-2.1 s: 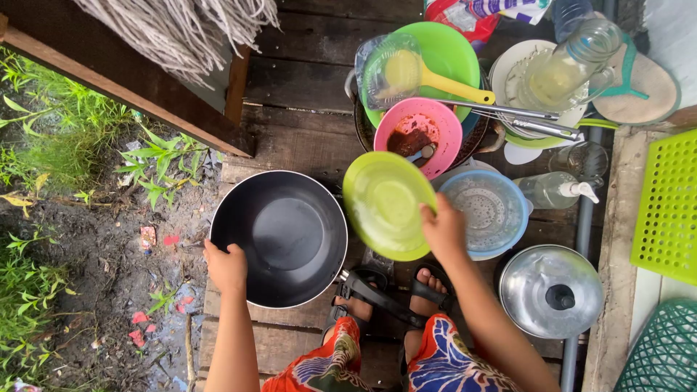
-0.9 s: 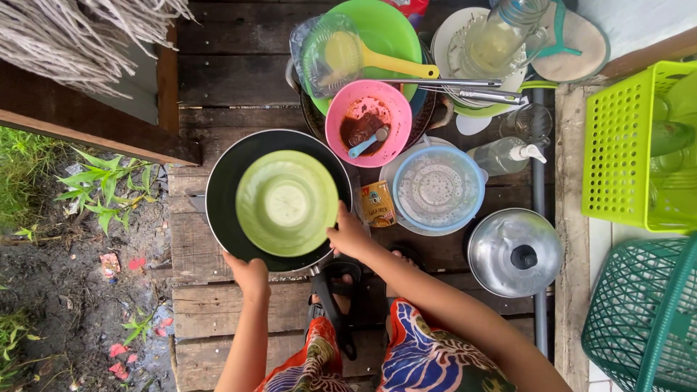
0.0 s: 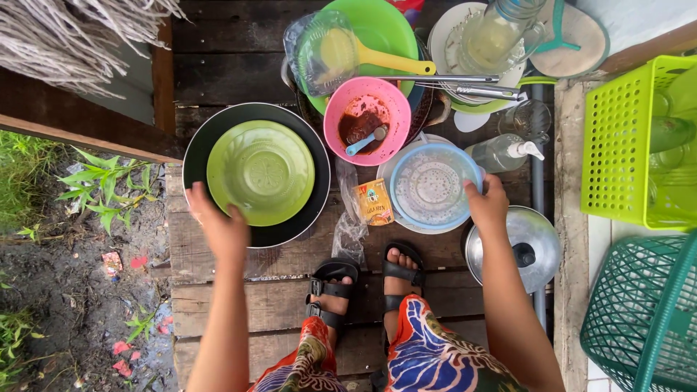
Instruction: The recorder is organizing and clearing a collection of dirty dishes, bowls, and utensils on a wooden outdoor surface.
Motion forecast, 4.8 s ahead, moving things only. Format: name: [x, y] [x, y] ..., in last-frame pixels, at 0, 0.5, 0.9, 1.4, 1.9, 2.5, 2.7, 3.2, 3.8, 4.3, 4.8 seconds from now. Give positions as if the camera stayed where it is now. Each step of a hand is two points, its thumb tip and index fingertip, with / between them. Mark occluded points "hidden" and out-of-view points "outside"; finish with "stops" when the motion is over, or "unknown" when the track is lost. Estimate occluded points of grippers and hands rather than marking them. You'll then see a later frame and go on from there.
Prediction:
blue plastic container: [435, 187] [428, 196] [344, 250] [329, 255] stops
clear round plastic lid: [435, 186] [428, 196] [345, 250] [329, 254] [331, 255] [320, 285] [318, 288] [318, 287] [316, 262] [323, 250] [355, 201]
orange sachet: [375, 203] [375, 203] [375, 203] [375, 203] [375, 203] [375, 203] [364, 192] [369, 205] [373, 217] stops
left hand: [229, 206]/[197, 182] [307, 230]/[310, 209] [300, 223]/[294, 203] [301, 259]/[292, 241] [306, 249]/[293, 231] [288, 250]/[294, 245] [288, 251]/[296, 248] [287, 253]/[295, 249] [270, 248]/[273, 241] [278, 247]/[278, 242] [307, 282]/[297, 276]
right hand: [467, 182]/[478, 176] [467, 184]/[475, 179] [370, 226]/[374, 216] [348, 229]/[352, 216] [350, 232]/[353, 218] [353, 210]/[357, 204] [358, 208]/[356, 191] [361, 209]/[367, 201] [351, 259]/[344, 244] [356, 244]/[355, 231] [389, 225]/[390, 214]

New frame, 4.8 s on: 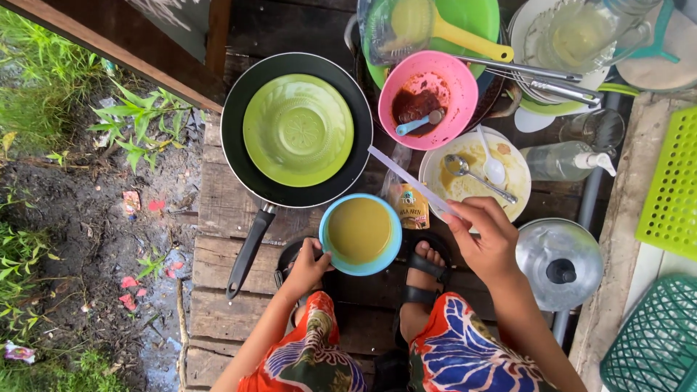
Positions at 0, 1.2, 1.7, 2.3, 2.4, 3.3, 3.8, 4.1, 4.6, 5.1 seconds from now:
blue plastic container: [360, 234] [303, 221] [74, 196] outside outside [35, 202] [33, 198] [61, 214] [279, 208] [363, 242]
clear round plastic lid: [414, 183] [423, 168] [424, 166] [410, 173] [406, 176] [408, 178] [409, 179] [421, 175] [581, 196] [484, 206]
left hand: [330, 254]/[321, 246] [282, 264]/[275, 227] [108, 232]/[61, 222] [74, 201]/outside [65, 209]/outside [89, 231]/[57, 212] [87, 224]/[52, 209] [94, 204]/[27, 250] [233, 237]/[256, 214] [337, 243]/[326, 229]
right hand: [447, 214]/[453, 203] [466, 207]/[478, 196] [468, 207]/[480, 195] [452, 211]/[463, 198] [449, 213]/[459, 200] [441, 214]/[449, 201] [442, 216]/[450, 203] [459, 208]/[468, 197] [579, 236]/[591, 238] [489, 252]/[489, 247]

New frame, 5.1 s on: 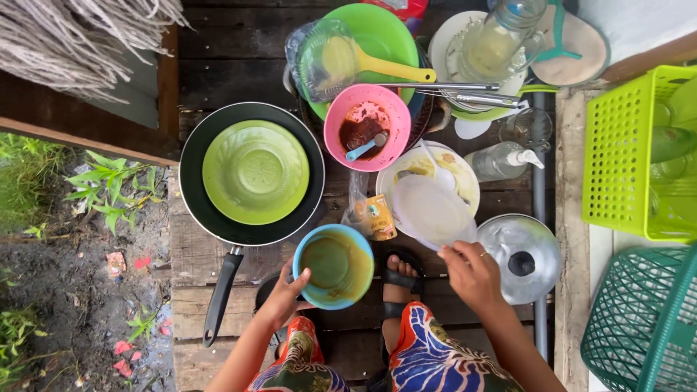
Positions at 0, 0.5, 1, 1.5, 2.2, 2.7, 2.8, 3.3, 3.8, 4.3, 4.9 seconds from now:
clear round plastic lid: [432, 212] [321, 209] [337, 218] [325, 216] [293, 205] [203, 198] [189, 201] [172, 208] [185, 211] [302, 187] [474, 138]
white floral bowl with yellow residue: [432, 180] [432, 180] [432, 180] [434, 188] [459, 205] [403, 154] [363, 153] [288, 182] [270, 175] [253, 169] [253, 169]
white plastic spoon: [439, 170] [439, 170] [439, 170] [439, 170] [439, 170] [439, 170] [439, 170] [439, 170] [439, 170] [439, 170] [260, 162]
left hand: [307, 271]/[298, 259] [279, 268]/[292, 256] [302, 258]/[306, 255] [302, 254]/[302, 251] [278, 254]/[266, 254] [212, 260]/[196, 270] [199, 264]/[184, 274] [184, 269]/[171, 280] [192, 268]/[178, 276] [293, 242]/[278, 245] [238, 168]/[239, 155]
right hand: [446, 255]/[444, 250] [348, 250]/[341, 247] [356, 265]/[349, 259] [473, 201]/[494, 193] [513, 207]/[512, 200] [466, 145]/[461, 137] [419, 138]/[416, 133] [327, 164]/[327, 154] [315, 182]/[312, 169] [352, 201]/[339, 191] [510, 180]/[505, 173]

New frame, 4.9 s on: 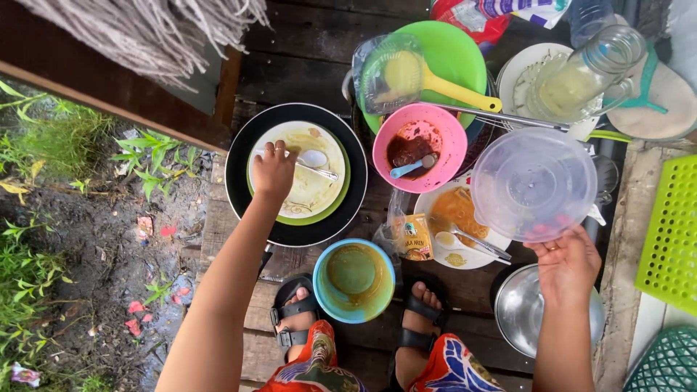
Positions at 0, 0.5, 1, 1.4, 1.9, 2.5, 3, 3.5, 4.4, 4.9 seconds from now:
clear round plastic lid: [534, 184] [516, 185] [515, 188] [511, 191] [504, 190] [513, 172] [443, 188] [371, 203] [286, 228] [216, 169]
white plastic spoon: [305, 159] [295, 143] [296, 161] [291, 153] [294, 168] [365, 289] [360, 256] [351, 256] stops
metal spoon: [316, 170] [316, 170] [316, 170] [320, 161] [312, 181] [350, 314] [362, 273] [349, 283] stops
left hand: [287, 164]/[291, 151] [292, 160]/[282, 160] [308, 169]/[310, 174] [302, 157]/[304, 164] [306, 180]/[302, 182] [358, 307]/[354, 287] [362, 271]/[358, 247] [282, 241]/[268, 221] [264, 245]/[268, 231] [210, 193]/[206, 184]
right hand: [564, 235]/[560, 227] [548, 232]/[543, 220] [544, 237]/[540, 221] [541, 233]/[536, 223] [530, 231]/[526, 219] [537, 220]/[536, 205] [469, 228]/[469, 213] [376, 235]/[379, 228] [327, 234]/[310, 211] [393, 245]/[387, 226]

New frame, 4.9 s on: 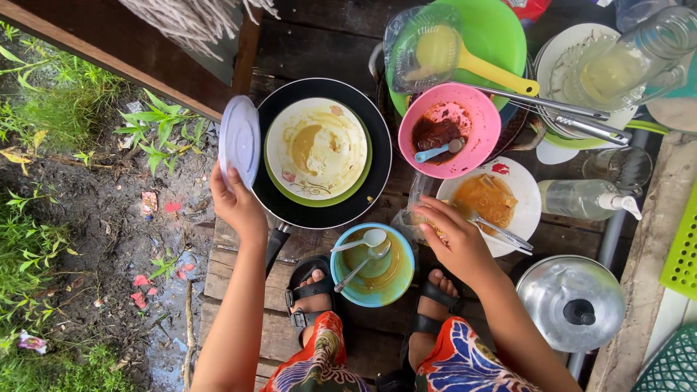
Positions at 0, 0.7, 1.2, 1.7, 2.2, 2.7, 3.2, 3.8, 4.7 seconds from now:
orange sachet: [431, 226] [431, 226] [431, 226] [431, 226] [431, 226] [438, 212] [492, 241] [546, 209] [518, 197]
clear plastic bag: [412, 209] [412, 209] [412, 209] [412, 209] [412, 209] [420, 207] [489, 218] [493, 218] [479, 187]
bunch of white and metal spoons: [499, 231] [487, 227] [495, 226] [493, 221] [397, 250] [402, 255] stops
pink bowl with red sauce: [449, 131] [449, 131] [449, 131] [449, 131] [449, 131] [449, 131] [449, 131] [449, 131] [465, 128]
left hand: [231, 168]/[226, 159] [248, 161]/[199, 160] [304, 194]/[244, 188] [340, 212]/[292, 188] [347, 217]/[310, 187] [356, 225]/[328, 194] [355, 224]/[332, 194] [355, 227]/[347, 202] [351, 227]/[346, 204]
right hand: [423, 228]/[417, 209] [511, 242]/[519, 230] [513, 247]/[520, 245] [512, 265]/[509, 245] [411, 268]/[424, 254] [423, 217]/[423, 202] [508, 229]/[499, 220] [503, 177]/[505, 174] [495, 139]/[514, 121]

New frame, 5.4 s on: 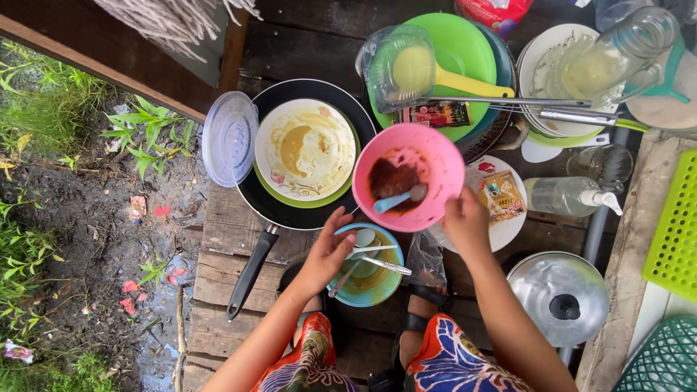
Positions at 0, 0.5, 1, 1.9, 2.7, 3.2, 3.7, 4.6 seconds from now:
pink bowl with red sauce: [408, 177] [372, 212] [385, 218] [397, 228] [396, 230] [396, 228] [395, 227] [384, 223]
left hand: [350, 239]/[340, 210] [351, 253]/[355, 232] [359, 261]/[357, 227] [369, 272]/[364, 230] [366, 274]/[364, 231] [366, 272]/[362, 231] [366, 272]/[362, 229] [360, 266]/[356, 231]
right hand: [449, 198]/[445, 191] [420, 224]/[426, 202] [390, 234]/[389, 216] [393, 228]/[400, 217] [403, 232]/[414, 207] [404, 226]/[416, 211] [413, 214]/[421, 208] [394, 220]/[411, 204]

